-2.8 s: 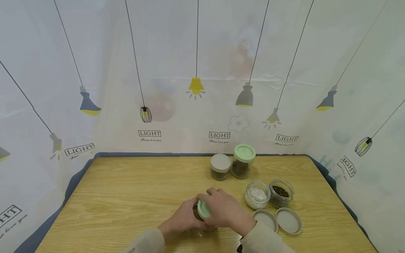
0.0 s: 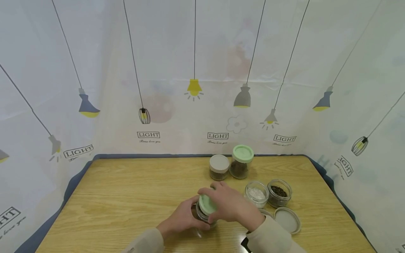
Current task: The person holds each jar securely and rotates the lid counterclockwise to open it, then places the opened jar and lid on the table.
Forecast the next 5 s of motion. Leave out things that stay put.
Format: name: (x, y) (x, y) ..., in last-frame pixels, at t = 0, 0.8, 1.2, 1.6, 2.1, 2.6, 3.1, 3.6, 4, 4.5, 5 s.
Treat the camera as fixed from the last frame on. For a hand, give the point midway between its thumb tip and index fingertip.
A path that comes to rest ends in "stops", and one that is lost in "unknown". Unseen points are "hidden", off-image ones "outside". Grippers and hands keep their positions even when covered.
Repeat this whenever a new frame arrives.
glass jar of coarse brown spice: (201, 213) (210, 206) (215, 202) (218, 199) (220, 199) (220, 198) (219, 197) (220, 197) (221, 197) (223, 196) (226, 195)
green jar lid: (209, 204) (232, 205) (242, 205) (244, 210) (245, 218) (244, 223) (241, 226) stops
left hand: (210, 207) (212, 200) (216, 197) (219, 194) (221, 194) (221, 194) (220, 194) (222, 193) (223, 192) (225, 192) (228, 191)
right hand: (204, 204) (225, 203) (233, 204) (235, 207) (237, 213) (238, 216) (237, 219) (235, 221) (233, 222) (235, 223) (237, 221)

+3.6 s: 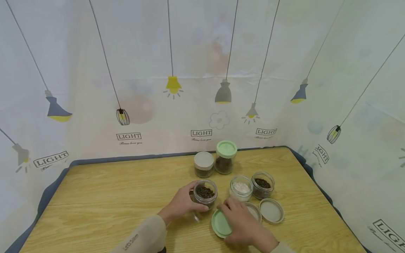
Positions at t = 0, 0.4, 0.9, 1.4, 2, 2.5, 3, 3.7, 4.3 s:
glass jar of coarse brown spice: (204, 195) (206, 194) (207, 193) (210, 192) (217, 192) (219, 193) (220, 193) (215, 194) (215, 194)
left hand: (208, 190) (209, 190) (210, 189) (213, 188) (218, 188) (220, 190) (218, 188) (199, 187) (194, 176)
right hand: (221, 217) (220, 218) (222, 219) (223, 217) (232, 206) (232, 207) (230, 207) (222, 200) (213, 189)

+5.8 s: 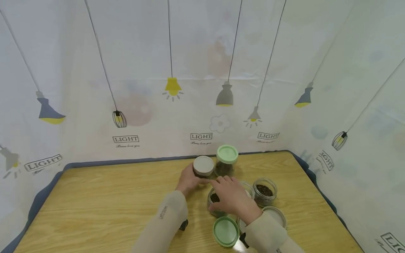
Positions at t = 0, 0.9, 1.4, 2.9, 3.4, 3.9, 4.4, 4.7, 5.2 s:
glass jar of fine dark spice: (202, 173) (198, 174) (188, 180) (177, 212) (175, 215) (176, 216) (178, 218) stops
gray jar lid: (203, 165) (199, 166) (189, 172) (179, 201) (180, 207) (181, 208) (182, 209) (182, 211) (183, 213)
left hand: (205, 169) (201, 170) (191, 174) (183, 202) (186, 206) (188, 208) (189, 209) (190, 211) (191, 212)
right hand: (209, 191) (211, 192) (207, 193) (185, 199) (177, 202) (178, 203) (179, 204) (179, 206) (179, 209)

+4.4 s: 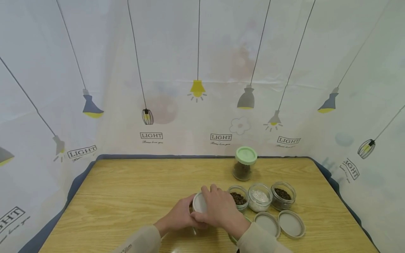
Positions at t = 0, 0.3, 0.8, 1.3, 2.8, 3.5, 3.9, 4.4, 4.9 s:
right hand: (199, 199) (199, 201) (199, 203) (199, 206) (201, 205) (201, 210) (200, 197) (200, 200) (200, 205)

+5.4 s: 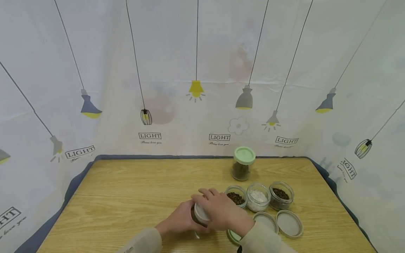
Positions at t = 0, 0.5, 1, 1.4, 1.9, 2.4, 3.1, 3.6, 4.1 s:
right hand: (197, 209) (199, 195) (198, 202) (198, 208) (197, 198) (198, 200) (198, 210) (199, 193) (199, 201)

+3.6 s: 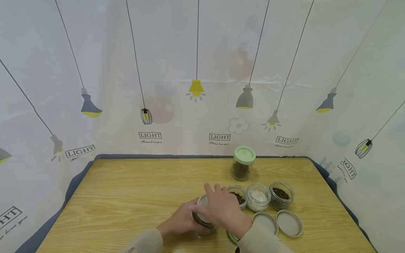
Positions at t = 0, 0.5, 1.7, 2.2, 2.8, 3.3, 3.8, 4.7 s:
glass jar of fine dark spice: (200, 216) (199, 213) (199, 215) (200, 213) (202, 208) (199, 202) (194, 200) (189, 196)
gray jar lid: (205, 207) (206, 206) (205, 208) (208, 204) (217, 204) (223, 211) (220, 222) (208, 231)
left hand: (211, 210) (210, 208) (210, 208) (210, 207) (208, 204) (204, 199) (199, 196) (194, 192)
right hand: (199, 192) (199, 201) (200, 209) (202, 203) (211, 201) (216, 208) (212, 221) (205, 229)

